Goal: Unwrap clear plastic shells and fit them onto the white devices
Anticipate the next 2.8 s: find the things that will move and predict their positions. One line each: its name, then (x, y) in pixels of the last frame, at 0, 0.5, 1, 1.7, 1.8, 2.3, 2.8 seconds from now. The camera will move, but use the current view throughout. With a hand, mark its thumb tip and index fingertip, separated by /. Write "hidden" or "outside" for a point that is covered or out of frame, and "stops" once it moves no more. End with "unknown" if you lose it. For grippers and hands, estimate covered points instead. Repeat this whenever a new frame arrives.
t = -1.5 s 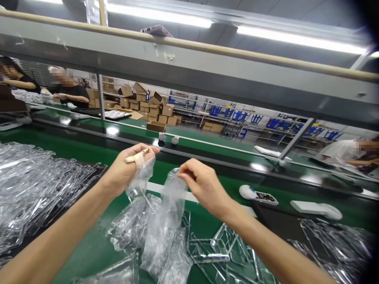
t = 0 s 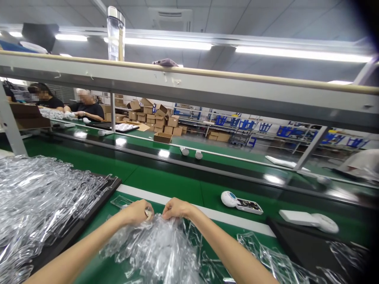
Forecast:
bunch of clear shells in plastic bags: (155, 248) (158, 246) (158, 240) (158, 249) (159, 251) (156, 247) (152, 252)
left hand: (150, 219)/(154, 216) (152, 205)/(154, 209) (152, 179)/(147, 184) (153, 189)/(147, 195) (151, 188)/(145, 195) (146, 180)/(139, 188) (152, 187)/(146, 191)
right hand: (162, 218)/(163, 218) (170, 207)/(169, 212) (180, 198)/(176, 204) (177, 201)/(179, 206) (177, 204)/(179, 208) (172, 195)/(177, 198) (150, 182)/(154, 183)

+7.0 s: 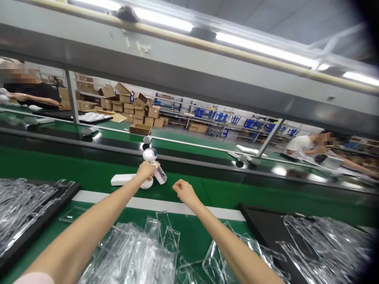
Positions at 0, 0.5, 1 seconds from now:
white device with blue round center: (155, 165) (157, 170) (163, 181)

